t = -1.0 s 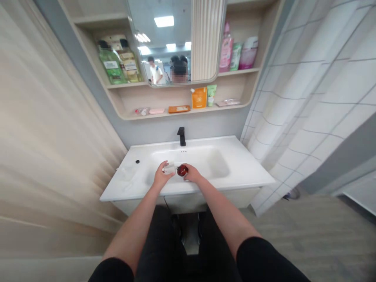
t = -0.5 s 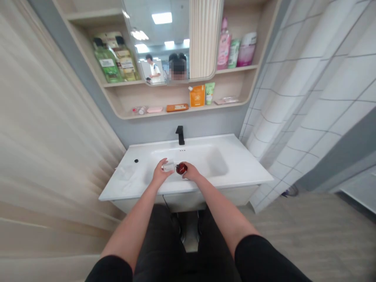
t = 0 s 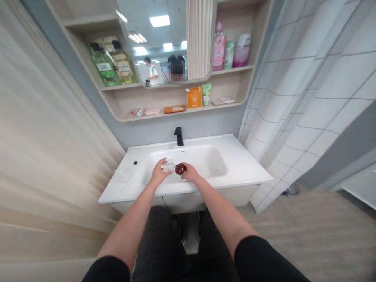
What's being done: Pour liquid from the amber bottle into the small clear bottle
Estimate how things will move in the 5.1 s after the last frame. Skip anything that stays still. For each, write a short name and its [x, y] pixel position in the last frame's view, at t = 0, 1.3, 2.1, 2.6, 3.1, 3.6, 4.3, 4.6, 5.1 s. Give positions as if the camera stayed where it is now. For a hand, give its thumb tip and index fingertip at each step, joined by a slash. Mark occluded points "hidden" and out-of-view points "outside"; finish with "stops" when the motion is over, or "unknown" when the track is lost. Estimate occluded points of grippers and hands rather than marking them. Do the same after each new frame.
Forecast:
small clear bottle: [168, 167] [170, 163] [172, 161] [172, 160] [173, 158] [175, 156] [177, 153] stops
left hand: [172, 171]/[167, 159] [174, 167]/[170, 154] [175, 166]/[172, 152] [175, 165]/[173, 151] [175, 164]/[175, 150] [177, 162]/[176, 148] [178, 161]/[180, 146] [180, 160]/[182, 146] [180, 159]/[183, 145]
right hand: [183, 177]/[179, 165] [181, 176]/[181, 163] [181, 175]/[181, 162] [181, 175]/[182, 161] [180, 175]/[182, 161] [180, 173]/[182, 160] stops

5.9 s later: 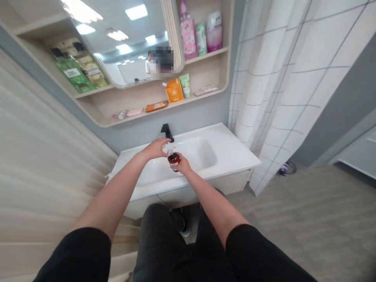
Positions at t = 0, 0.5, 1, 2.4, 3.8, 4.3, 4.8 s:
amber bottle: [174, 160] [174, 160] [173, 161] [227, 146] stops
small clear bottle: [167, 148] [167, 148] [164, 149] [156, 169] [169, 171] stops
white spray pump cap: hidden hidden hidden [118, 192] [118, 192] [124, 188] [152, 164]
left hand: [167, 156]/[171, 141] [168, 156]/[172, 141] [166, 157]/[168, 142] [161, 172]/[153, 167] [145, 178]/[144, 174] [128, 187]/[126, 186] [155, 166]/[156, 163]
right hand: [170, 167]/[174, 153] [170, 167]/[174, 154] [170, 168]/[173, 154] [220, 150]/[228, 139] [168, 178]/[170, 166] stops

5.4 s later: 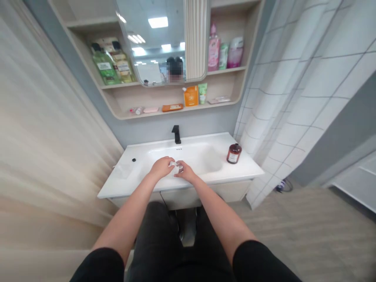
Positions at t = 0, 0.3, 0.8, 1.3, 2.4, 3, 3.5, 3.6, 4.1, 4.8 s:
small clear bottle: [178, 168] [177, 168] [178, 168] [177, 168] [177, 167] [177, 167] [177, 167] [176, 168] [173, 171] [116, 175]
left hand: [173, 165]/[175, 162] [173, 165]/[175, 162] [173, 166]/[177, 161] [174, 165]/[178, 163] [175, 165]/[174, 156] [174, 165]/[173, 154] [176, 165]/[172, 155] [176, 164]/[172, 156] [176, 167]/[172, 159] [121, 176]/[114, 172]

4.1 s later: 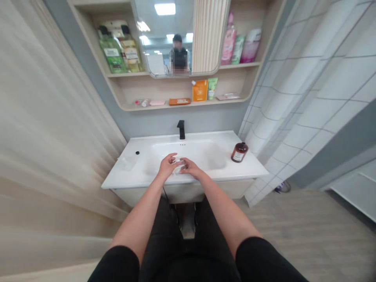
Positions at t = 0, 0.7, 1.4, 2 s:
small clear bottle: [178, 166] [121, 167] hidden hidden
left hand: [181, 162]/[177, 155] [125, 168]/[118, 164] [131, 158]/[132, 151] [151, 146]/[148, 148]

